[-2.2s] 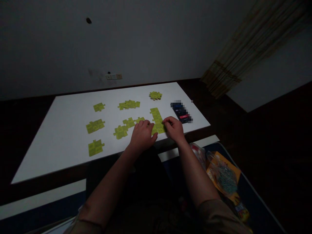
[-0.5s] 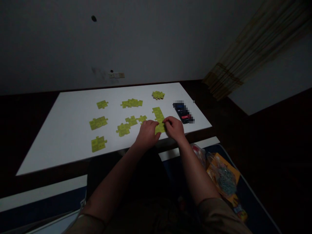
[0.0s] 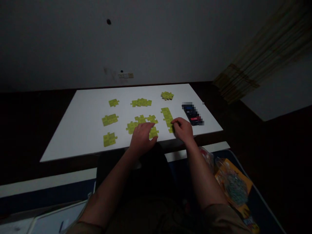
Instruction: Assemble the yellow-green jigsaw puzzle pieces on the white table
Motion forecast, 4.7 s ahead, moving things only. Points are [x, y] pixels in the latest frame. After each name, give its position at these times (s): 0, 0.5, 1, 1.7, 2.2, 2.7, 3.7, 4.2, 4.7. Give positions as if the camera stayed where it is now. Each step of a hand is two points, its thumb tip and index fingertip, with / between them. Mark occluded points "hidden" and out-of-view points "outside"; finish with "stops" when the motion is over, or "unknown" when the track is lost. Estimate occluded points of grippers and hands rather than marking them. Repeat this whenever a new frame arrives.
yellow-green jigsaw piece: [153, 133] [153, 132] [149, 131] [158, 132] [163, 129] [164, 129] [150, 132] stops
yellow-green jigsaw piece: [131, 127] [131, 127] [133, 127] [125, 127] [125, 127] [125, 127] [126, 127] stops
left hand: [154, 136]/[154, 125] [133, 132]/[131, 118] [134, 133]/[132, 117] [156, 137]/[158, 128] [165, 134]/[165, 129] [165, 133]/[166, 129] [126, 132]/[128, 119] [126, 133]/[130, 119] [127, 134]/[129, 117]
right hand: [175, 124]/[171, 124] [175, 124]/[172, 124] [155, 139]/[151, 139] [181, 123]/[175, 122] [177, 123]/[172, 123] stops

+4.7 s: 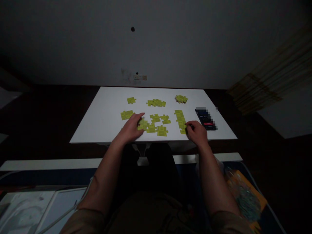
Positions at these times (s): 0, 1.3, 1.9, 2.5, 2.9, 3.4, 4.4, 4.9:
yellow-green jigsaw piece: [143, 124] [142, 123] [168, 125] [181, 125] [182, 125] [183, 125] [185, 125] [200, 127]
left hand: [141, 130]/[145, 114] [140, 125]/[142, 113] [165, 126]/[166, 119] [176, 126]/[178, 119] [177, 126]/[179, 119] [168, 126]/[166, 117] [160, 125]/[160, 117] [189, 134]/[186, 122]
right hand: [189, 126]/[185, 125] [190, 126]/[186, 125] [192, 125]/[189, 123] [189, 124]/[186, 123] [187, 126]/[186, 123] [187, 125]/[186, 124] [190, 123]/[191, 120] [203, 124]/[199, 122]

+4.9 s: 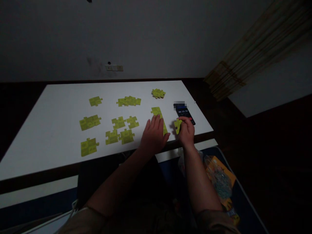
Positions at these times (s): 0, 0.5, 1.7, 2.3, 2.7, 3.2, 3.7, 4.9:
yellow-green jigsaw piece: [178, 126] [167, 123] [161, 119] [159, 123] [165, 112] [160, 114] [154, 115] [155, 116]
strip of joined yellow-green jigsaw pieces: [162, 124] [159, 131] stops
yellow-green jigsaw edge piece: [156, 110] [154, 116] [154, 117] [154, 122] [157, 109] stops
left hand: [168, 134]/[164, 121] [161, 142]/[160, 130] [164, 141]/[160, 128] [164, 141]/[159, 128] stops
right hand: [181, 122]/[177, 120] [165, 115]/[165, 118] [156, 115]/[157, 114] [156, 120]/[160, 120] [156, 105]/[161, 104] [160, 108]/[160, 109] [156, 114]/[155, 112] [156, 110]/[158, 105]

